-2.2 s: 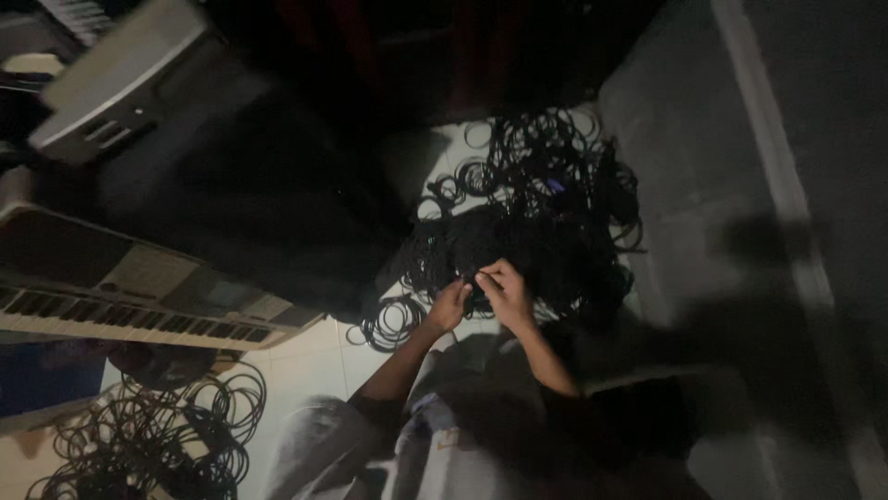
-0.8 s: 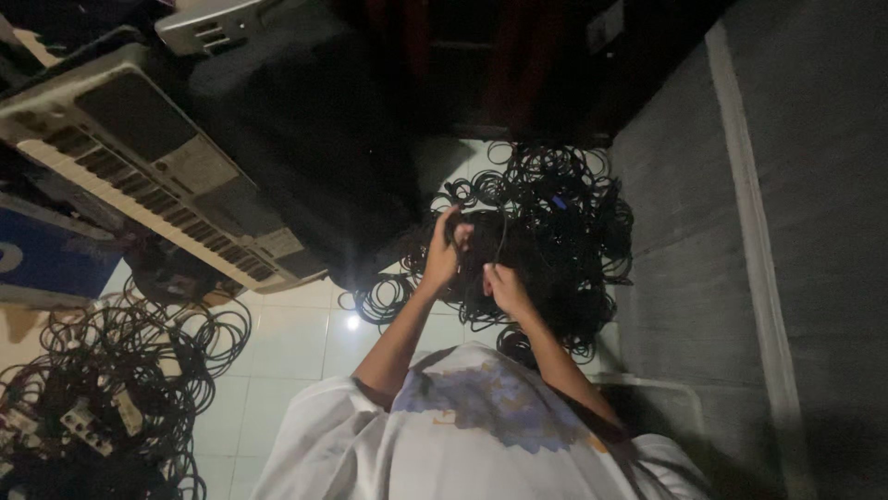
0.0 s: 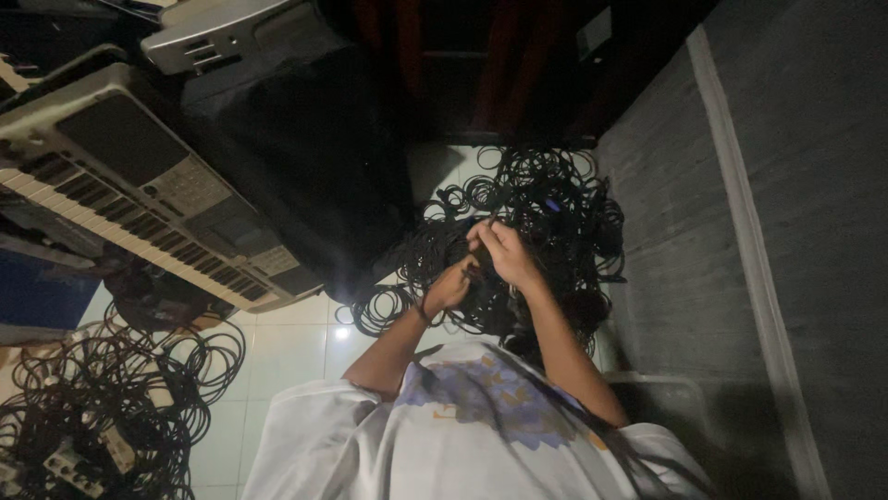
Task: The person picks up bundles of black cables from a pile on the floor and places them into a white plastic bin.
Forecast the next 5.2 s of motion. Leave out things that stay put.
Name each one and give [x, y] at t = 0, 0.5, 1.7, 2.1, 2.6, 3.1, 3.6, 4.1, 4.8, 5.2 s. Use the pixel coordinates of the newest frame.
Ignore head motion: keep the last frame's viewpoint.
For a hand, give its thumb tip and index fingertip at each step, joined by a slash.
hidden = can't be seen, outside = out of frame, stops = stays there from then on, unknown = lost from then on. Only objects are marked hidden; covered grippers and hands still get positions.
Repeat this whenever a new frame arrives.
bundle of coiled black cables: [480, 278] [467, 279] [455, 277] [449, 283] [455, 270] [457, 263] [456, 262] [450, 266] [463, 263] [463, 258]
left hand: [468, 275]/[477, 265] [452, 247]/[460, 244] [423, 237]/[459, 254] [445, 238]/[458, 262] [412, 266]/[430, 267] [465, 290]/[446, 251] [429, 245]/[427, 252] [441, 245]/[442, 257] [452, 288]/[451, 236] [452, 258]/[454, 256]
right hand: [480, 227]/[470, 237] [480, 288]/[492, 249] [462, 290]/[476, 239] [460, 298]/[472, 286] [481, 270]/[482, 271] [472, 262]/[472, 265] [478, 255]/[490, 231] [465, 280]/[481, 214] [473, 276]/[467, 264] [476, 260]/[471, 248]

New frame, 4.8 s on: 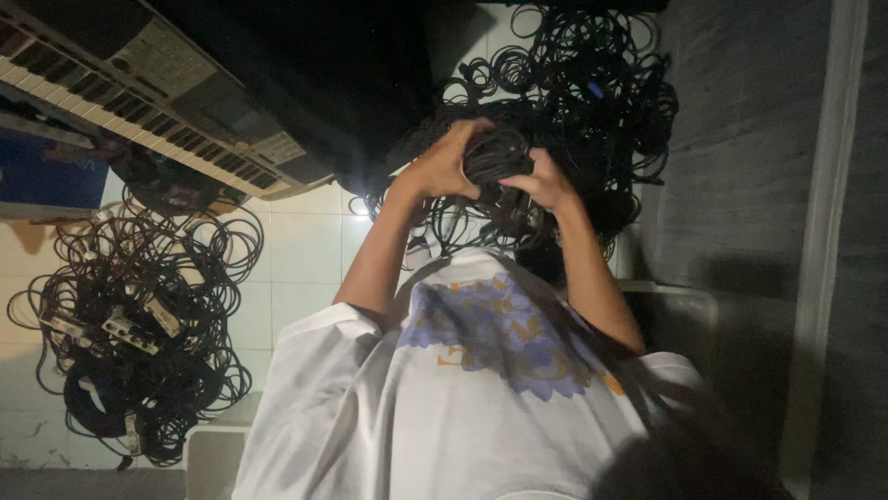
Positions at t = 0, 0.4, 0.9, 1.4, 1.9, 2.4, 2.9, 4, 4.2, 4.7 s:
bundle of coiled black cables: [495, 167] [496, 161] [494, 172] [499, 162] [495, 160] [482, 167] [473, 169] [485, 157] [483, 161] [480, 179]
left hand: [479, 196]/[486, 133] [483, 160]/[486, 158] [492, 183]/[484, 149] [459, 193]/[461, 171] [467, 191]/[462, 167] [431, 134]/[462, 123] [421, 150]/[458, 143] [385, 179]/[420, 173] [441, 174]/[442, 154] [440, 150]/[466, 161]
right hand: [505, 183]/[500, 168] [511, 165]/[506, 149] [507, 169]/[508, 170] [542, 149]/[547, 158] [564, 136]/[565, 157] [533, 154]/[534, 161] [498, 187]/[508, 166] [515, 165]/[519, 151] [507, 163]/[510, 154] [509, 188]/[505, 184]

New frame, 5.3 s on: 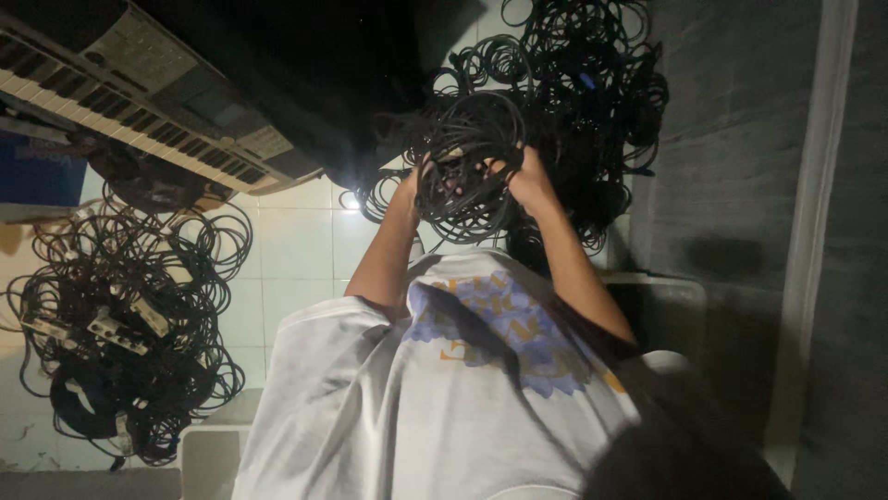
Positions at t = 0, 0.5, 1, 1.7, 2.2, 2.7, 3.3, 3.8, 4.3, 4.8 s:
bundle of coiled black cables: [469, 164] [458, 163] [457, 166] [476, 162] [464, 177] [469, 184] [480, 173] [483, 177] [490, 191] [496, 197]
left hand: [440, 147]/[460, 161] [442, 163]/[448, 174] [447, 159]/[454, 168] [419, 135]/[440, 142] [472, 131]/[479, 107] [441, 179]/[458, 144] [468, 185]/[474, 149] [462, 174]/[467, 134] [466, 185]/[477, 152] [481, 187]/[486, 178]
right hand: [490, 164]/[488, 159] [491, 177]/[499, 137] [479, 185]/[474, 171] [502, 161]/[502, 159] [480, 189]/[477, 169] [489, 157]/[494, 151] [492, 178]/[496, 158] [483, 209]/[494, 201] [507, 223]/[515, 212] [494, 241]/[503, 224]

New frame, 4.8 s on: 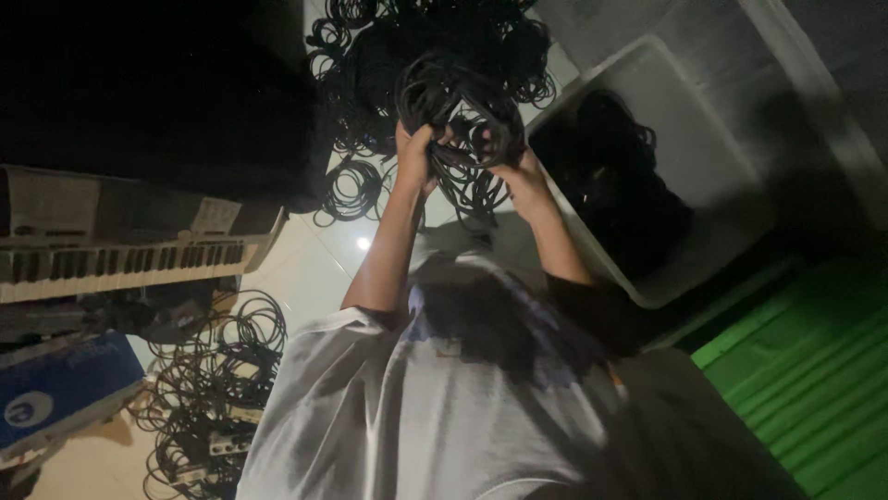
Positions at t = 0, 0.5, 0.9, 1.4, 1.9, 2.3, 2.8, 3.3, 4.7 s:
bundle of coiled black cables: [462, 125] [502, 107] [567, 81] [607, 77] [596, 67] [601, 92] [575, 100] [569, 99] [641, 109]
left hand: [437, 127]/[436, 114] [484, 106]/[480, 98] [551, 92]/[552, 67] [589, 79]/[599, 56] [573, 79]/[562, 32] [571, 107]/[576, 79] [567, 103]/[569, 79] [549, 97]/[553, 83] [622, 96]/[646, 78]
right hand: [492, 168]/[490, 145] [492, 203]/[494, 167] [568, 152]/[565, 157] [610, 144]/[617, 121] [624, 148]/[558, 152] [658, 138]/[619, 111] [628, 120]/[607, 108] [639, 129]/[648, 138] [653, 145]/[647, 156]

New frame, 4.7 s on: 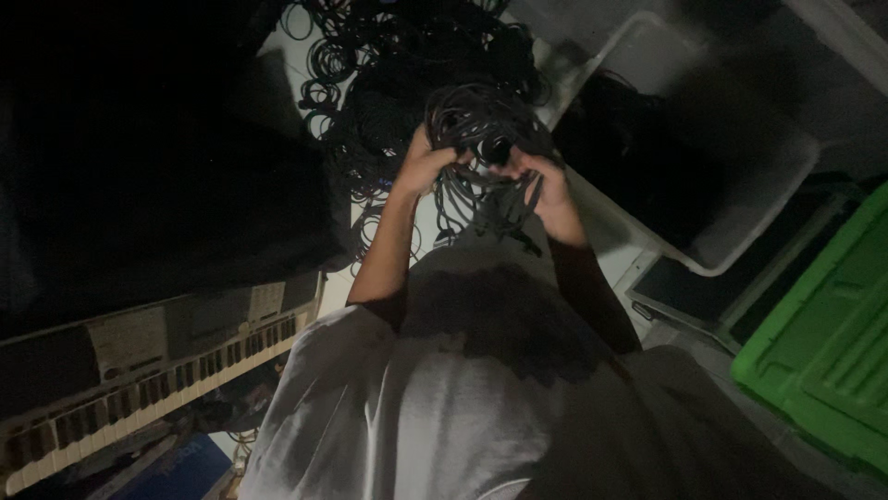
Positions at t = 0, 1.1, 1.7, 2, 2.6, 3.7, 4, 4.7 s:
bundle of coiled black cables: [486, 146] [527, 159] [566, 166] [554, 176] [532, 185] [501, 165] [499, 164] [497, 154]
left hand: [457, 151]/[463, 129] [505, 162]/[511, 158] [543, 151]/[546, 151] [533, 164]/[528, 168] [522, 173]/[509, 164] [493, 156]/[484, 122] [482, 150]/[485, 125] [496, 160]/[496, 129]
right hand: [524, 158]/[524, 170] [565, 160]/[569, 182] [595, 182]/[590, 200] [585, 188]/[578, 198] [571, 183]/[563, 184] [526, 152]/[529, 149] [507, 161]/[520, 144] [502, 156]/[522, 133]

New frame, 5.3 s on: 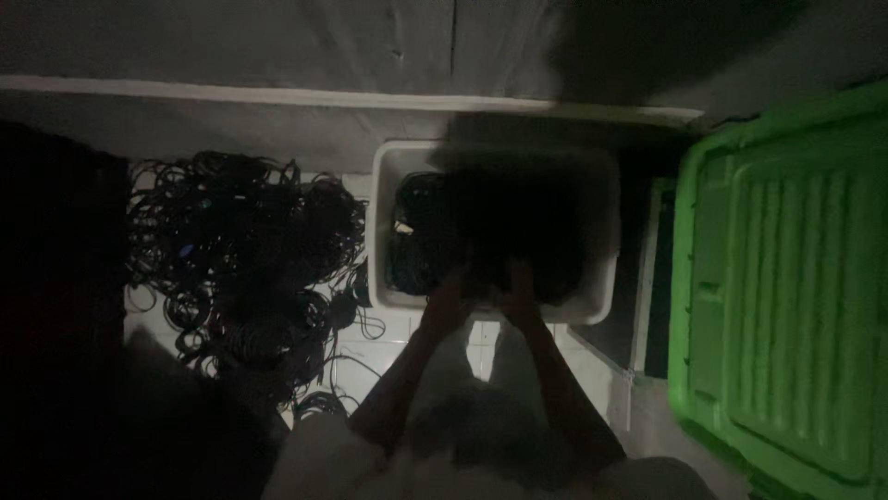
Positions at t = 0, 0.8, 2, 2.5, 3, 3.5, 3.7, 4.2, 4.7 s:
left hand: [476, 297]/[464, 266] [344, 378]/[295, 318] [237, 492]/[180, 476] [227, 485]/[173, 468] [191, 455]/[136, 436] [135, 394]/[73, 377] [132, 383]/[74, 368] [228, 369]/[187, 345] [338, 352]/[312, 335]
right hand: [486, 284]/[506, 253] [433, 312]/[449, 248] [257, 441]/[216, 405] [242, 443]/[208, 406] [210, 416]/[175, 378] [143, 359]/[103, 322] [145, 341]/[117, 299] [246, 328]/[220, 294] [367, 316]/[347, 285]

